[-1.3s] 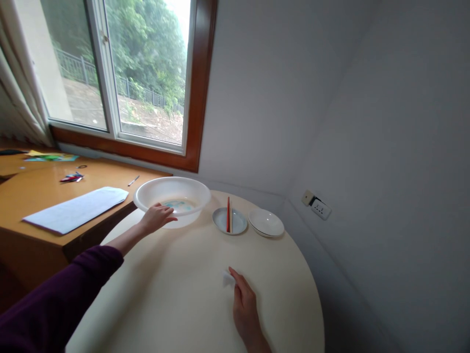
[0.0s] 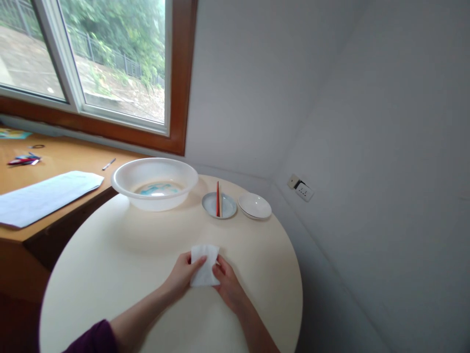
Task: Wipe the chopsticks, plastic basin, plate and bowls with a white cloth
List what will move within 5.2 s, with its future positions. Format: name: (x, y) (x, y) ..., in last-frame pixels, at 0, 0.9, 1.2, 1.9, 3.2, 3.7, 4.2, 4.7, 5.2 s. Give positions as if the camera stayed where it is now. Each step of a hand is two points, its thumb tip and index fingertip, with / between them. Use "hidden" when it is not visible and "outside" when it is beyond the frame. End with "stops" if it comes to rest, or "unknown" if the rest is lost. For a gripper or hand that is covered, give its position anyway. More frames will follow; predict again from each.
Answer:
white cloth: (205, 266) (191, 255) stops
bunch of chopsticks: (219, 199) (219, 199) (219, 199) (217, 198) (217, 196) (226, 207) (250, 245) (258, 251) (258, 251)
left hand: (210, 257)/(210, 258) (191, 243)/(192, 243) stops
right hand: (212, 264)/(206, 255) (219, 259)/(216, 260) (222, 252)/(221, 254) (218, 203)/(221, 196) (219, 203)/(220, 196) (229, 217)/(231, 206) (259, 264)/(256, 246) (264, 267)/(264, 249) (264, 267)/(264, 248)

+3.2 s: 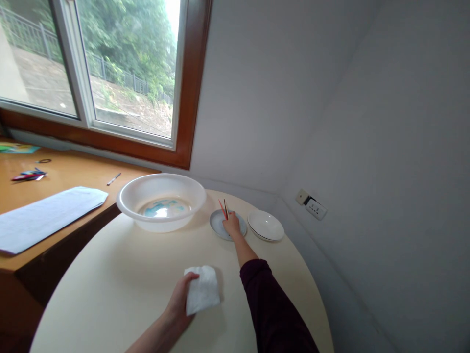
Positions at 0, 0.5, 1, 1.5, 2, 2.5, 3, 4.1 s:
bunch of chopsticks: (226, 215) (238, 228) (267, 275) (276, 281) stops
right hand: (227, 222)/(228, 214) (240, 238)/(241, 226) (277, 297)/(272, 274) (283, 300)/(280, 278) stops

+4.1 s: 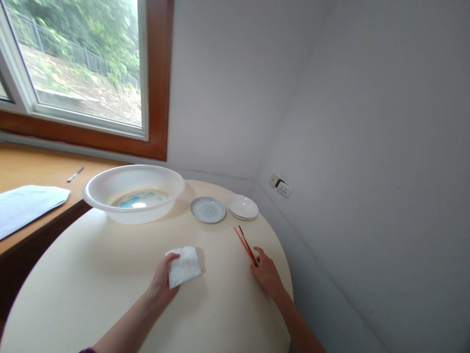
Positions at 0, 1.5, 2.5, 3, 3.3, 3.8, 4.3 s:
white cloth: (184, 266) hidden (182, 266) (168, 265) (156, 261) (164, 249) (208, 227)
blue-grey patterned plate: (209, 210) (209, 210) (209, 210) (208, 215) (201, 251) (196, 269) (196, 269)
right hand: (255, 265)/(254, 247) (262, 260)/(259, 248) (229, 244)/(225, 232) (209, 233)/(206, 221) (199, 258)/(188, 246) (185, 256)/(183, 240) (203, 241)/(202, 234)

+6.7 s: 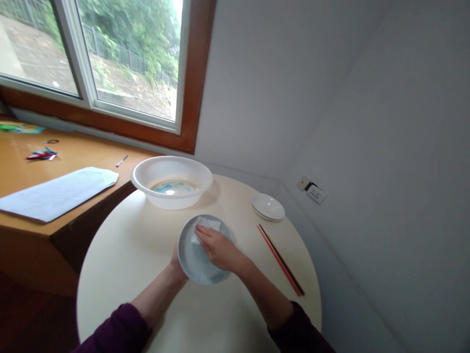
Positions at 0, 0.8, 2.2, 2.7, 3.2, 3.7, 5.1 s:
white cloth: (206, 228) (186, 240) (193, 272) (226, 243) (229, 242) (206, 230) (229, 230)
blue-grey patterned plate: (206, 250) (205, 247) (202, 245) (203, 249) (207, 256) (212, 267) (206, 241)
left hand: (193, 236)/(202, 229) (188, 236)/(194, 233) (188, 236)/(196, 236) (191, 236)/(203, 231) (199, 241)/(214, 236) (208, 237)/(216, 246) (191, 234)/(202, 230)
right hand: (202, 245)/(192, 234) (188, 255)/(178, 241) (191, 286)/(185, 261) (230, 253)/(224, 252) (228, 244)/(227, 238) (208, 233)/(204, 235) (226, 231)/(227, 229)

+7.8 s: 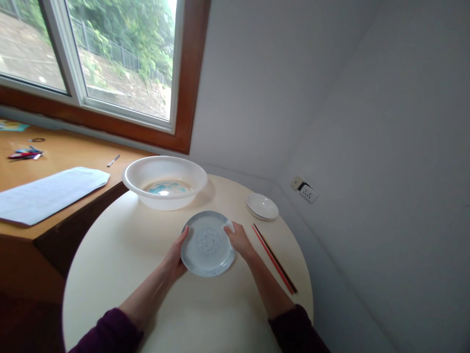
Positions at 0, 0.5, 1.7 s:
white cloth: (229, 227) (214, 228) hidden
blue-grey patterned plate: (208, 243) (213, 270) (180, 253)
left hand: (192, 228)/(202, 228) (197, 234)/(209, 241) (177, 256)/(183, 244)
right hand: (224, 228)/(220, 227) (213, 233)/(215, 239) (176, 269)/(162, 253)

